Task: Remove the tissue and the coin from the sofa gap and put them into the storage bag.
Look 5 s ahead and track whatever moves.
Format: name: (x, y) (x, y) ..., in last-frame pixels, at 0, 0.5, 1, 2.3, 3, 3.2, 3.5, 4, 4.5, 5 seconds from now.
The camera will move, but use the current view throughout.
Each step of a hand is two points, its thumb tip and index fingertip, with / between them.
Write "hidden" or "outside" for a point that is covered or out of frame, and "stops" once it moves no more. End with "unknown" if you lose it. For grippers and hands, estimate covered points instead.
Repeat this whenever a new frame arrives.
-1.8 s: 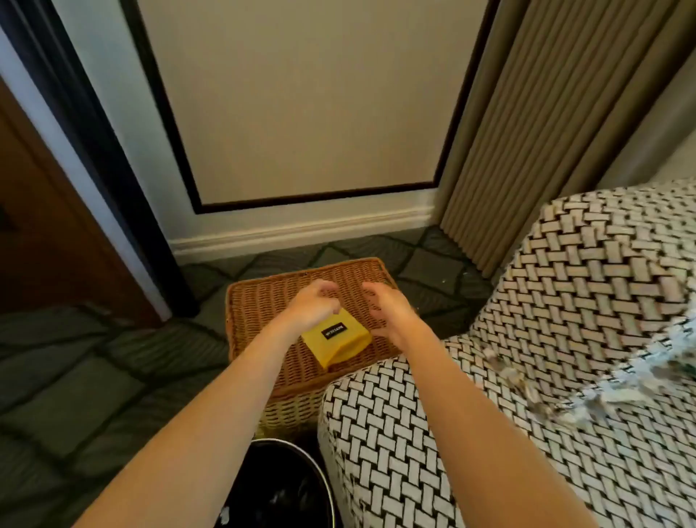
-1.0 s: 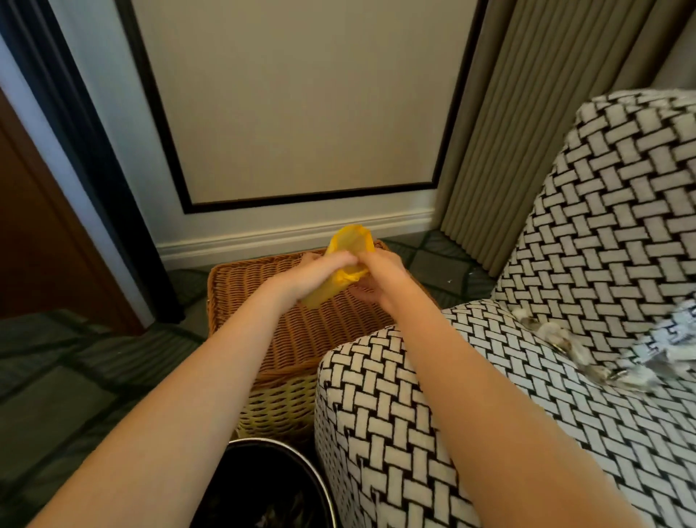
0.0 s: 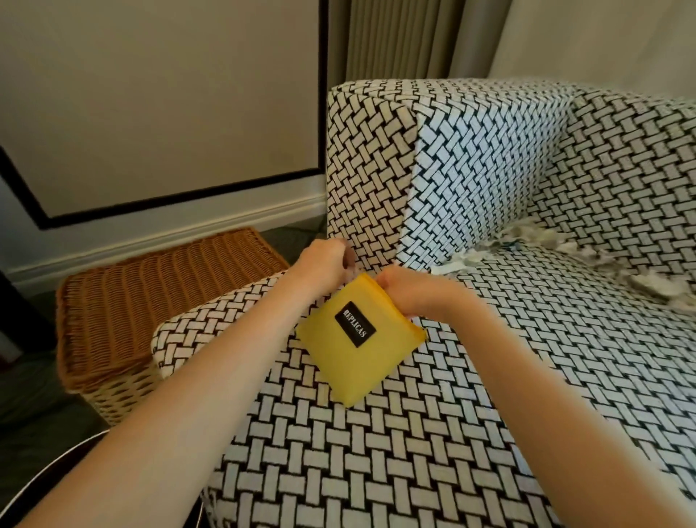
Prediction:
yellow zip pouch with black label: (361, 337) (359, 356) (359, 356) (359, 356) (359, 356) (359, 356) (359, 356) (359, 356) (357, 355) (358, 308)
small bunch of silver coins: hidden hidden (379, 257) hidden hidden hidden (419, 304) (419, 303) (422, 302) (385, 259)
left hand: (353, 268)/(354, 260) (357, 273)/(345, 258) (363, 275)/(355, 273) (374, 272)/(386, 280) (410, 275)/(401, 280) (418, 272)/(418, 280) (429, 268)/(418, 277) (432, 276)/(448, 265) (345, 347)/(377, 313) (332, 298)/(339, 272)
right hand: (360, 306)/(367, 317) (360, 275)/(355, 267) (385, 244)/(376, 249) (451, 261)/(452, 267) (441, 267)/(433, 274) (455, 272)/(460, 275) (409, 287)/(398, 278) (415, 281)/(400, 275) (400, 296)/(388, 270) (377, 270)/(353, 254)

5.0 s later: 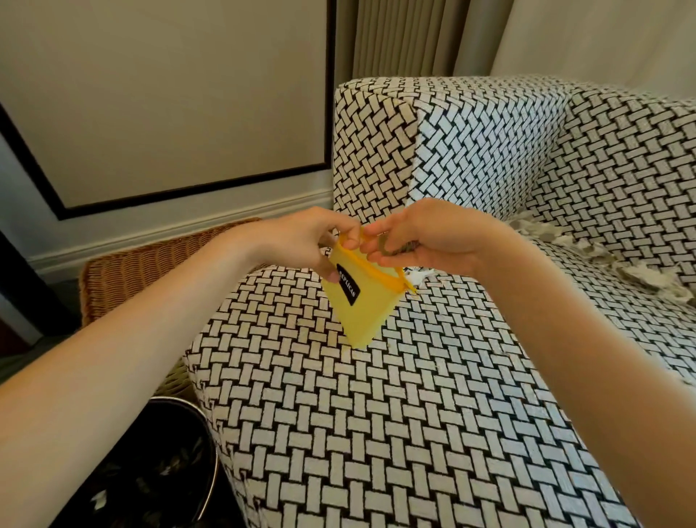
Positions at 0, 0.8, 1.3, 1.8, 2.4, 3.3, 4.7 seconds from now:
yellow zip pouch with black label: (362, 292) (327, 306) (338, 315) stops
bunch of long white tissue strips: (460, 252) (460, 252) (460, 252) (460, 252) (460, 252) (428, 259) (439, 257)
left hand: (338, 281)/(345, 256) (312, 262)/(329, 266) (322, 257)/(329, 258) (345, 257)/(344, 250) (377, 276)/(362, 285) (375, 279)/(369, 283) (405, 270)/(398, 285)
right hand: (380, 254)/(358, 241) (366, 257)/(346, 241) (341, 261)/(336, 245) (368, 276)/(363, 266) (395, 278)/(406, 279) (410, 277)/(455, 240) (441, 261)/(444, 260)

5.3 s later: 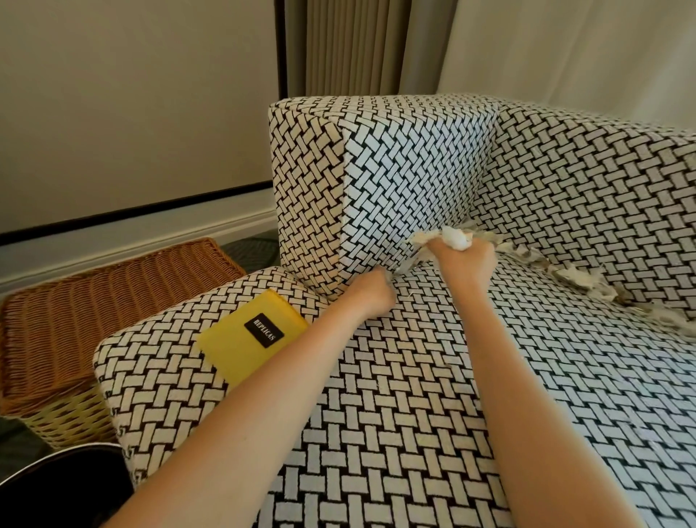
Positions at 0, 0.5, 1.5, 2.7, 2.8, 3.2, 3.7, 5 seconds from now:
bunch of long white tissue strips: (446, 238) (457, 236) (458, 225) (459, 204) (454, 203) (449, 219) (443, 252) (437, 287)
left hand: (389, 282)/(388, 269) (385, 267)/(390, 260) (428, 250)/(423, 243) (438, 178)/(434, 181) (436, 178)/(432, 181) (421, 224)/(421, 228) (379, 229)/(405, 253) (465, 238)/(469, 263)
right hand: (428, 241)/(443, 246) (443, 233)/(455, 231) (445, 213)/(463, 217) (454, 190)/(439, 187) (449, 187)/(434, 185) (443, 206)/(445, 206) (436, 240)/(438, 246) (434, 226)/(419, 285)

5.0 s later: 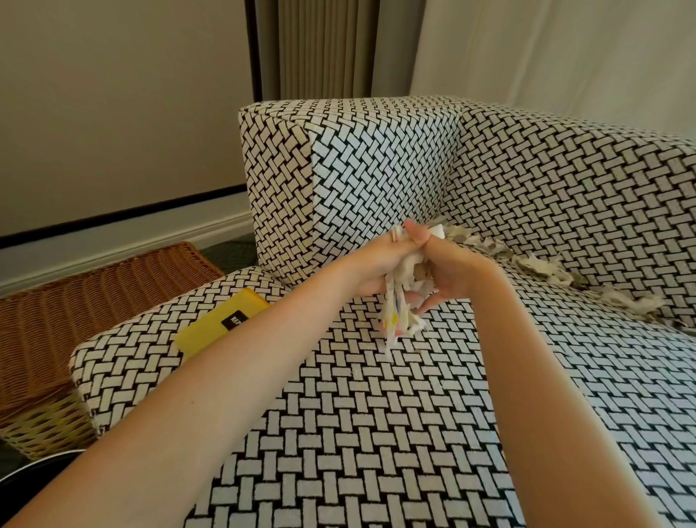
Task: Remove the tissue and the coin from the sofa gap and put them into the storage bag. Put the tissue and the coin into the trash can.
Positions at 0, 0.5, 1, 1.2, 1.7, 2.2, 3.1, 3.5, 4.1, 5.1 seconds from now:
bunch of long white tissue strips: (405, 278) (378, 270) (384, 285) (389, 281) (394, 268) (361, 233) (26, 278) (18, 413) (33, 498) outside
left hand: (429, 231)/(435, 255) (377, 255)/(377, 249) (359, 278)/(386, 239) (376, 285)/(379, 254) (376, 274)/(376, 267) (358, 232)/(353, 241) outside/(1, 289) outside outside (127, 241)/(145, 238)
right hand: (401, 221)/(389, 277) (403, 264)/(398, 280) (393, 335)/(403, 288) (392, 312)/(403, 296) (401, 270)/(397, 269) (365, 214)/(356, 218) outside outside (12, 499)/(30, 492) (170, 276)/(173, 270)

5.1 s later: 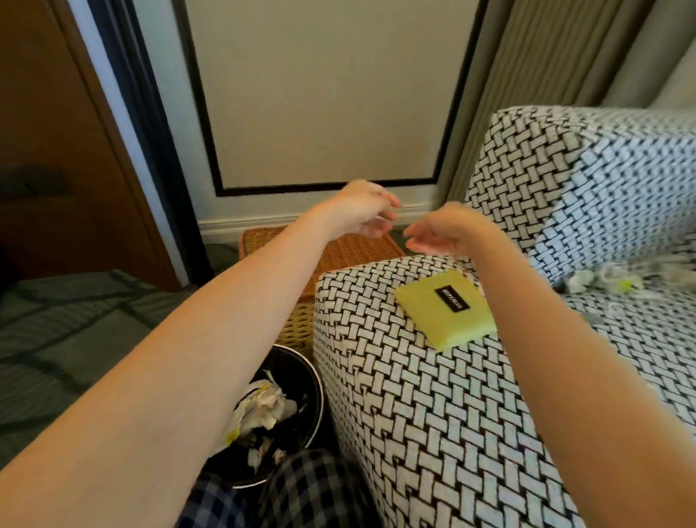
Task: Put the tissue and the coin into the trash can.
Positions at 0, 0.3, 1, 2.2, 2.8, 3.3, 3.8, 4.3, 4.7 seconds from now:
yellow zip pouch with black label: (448, 309) (448, 309) (448, 309) (448, 309) (445, 310) (494, 283) (489, 263) stops
silver coin: (592, 318) (593, 315) (595, 309) hidden (523, 272) hidden hidden hidden hidden
left hand: (387, 207)/(400, 207) (499, 255)/(516, 259) (572, 283)/(589, 267) (582, 305)/(608, 277) (476, 303)/(477, 296) (500, 269)/(508, 257) (513, 253)/(520, 231) (570, 304)/(547, 289) (595, 301)/(573, 282)
right hand: (407, 241)/(402, 237) (535, 284)/(533, 273) (589, 314)/(589, 307) (610, 289)/(609, 285) (528, 285)/(513, 276) (520, 250)/(508, 240) (529, 299)/(532, 291) (593, 284)/(599, 289) (616, 280)/(620, 287)

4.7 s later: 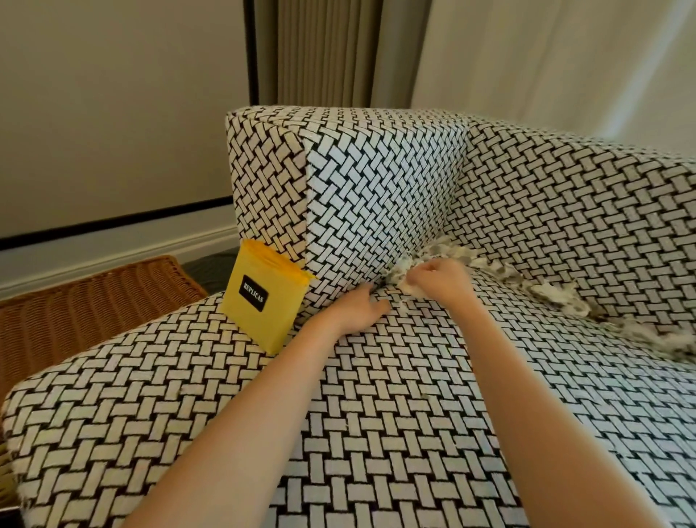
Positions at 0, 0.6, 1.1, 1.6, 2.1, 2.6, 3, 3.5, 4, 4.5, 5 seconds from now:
crumpled white tissue wad: (408, 273) (408, 260) (447, 250) (459, 278) (447, 297) (447, 289) (433, 282) (386, 230) outside outside outside
left hand: (392, 302)/(375, 284) (384, 286)/(393, 257) (409, 288)/(395, 258) (409, 279)/(412, 275) (401, 263)/(412, 261) (406, 264)/(421, 259) (401, 279)/(422, 269) (355, 223)/(376, 242) (7, 290)/(32, 296) outside outside
right hand: (403, 275)/(408, 281) (412, 261)/(409, 262) (444, 252)/(451, 249) (455, 256)/(458, 270) (423, 288)/(437, 294) (437, 275)/(445, 269) (431, 264)/(438, 267) (369, 216)/(370, 226) outside outside outside

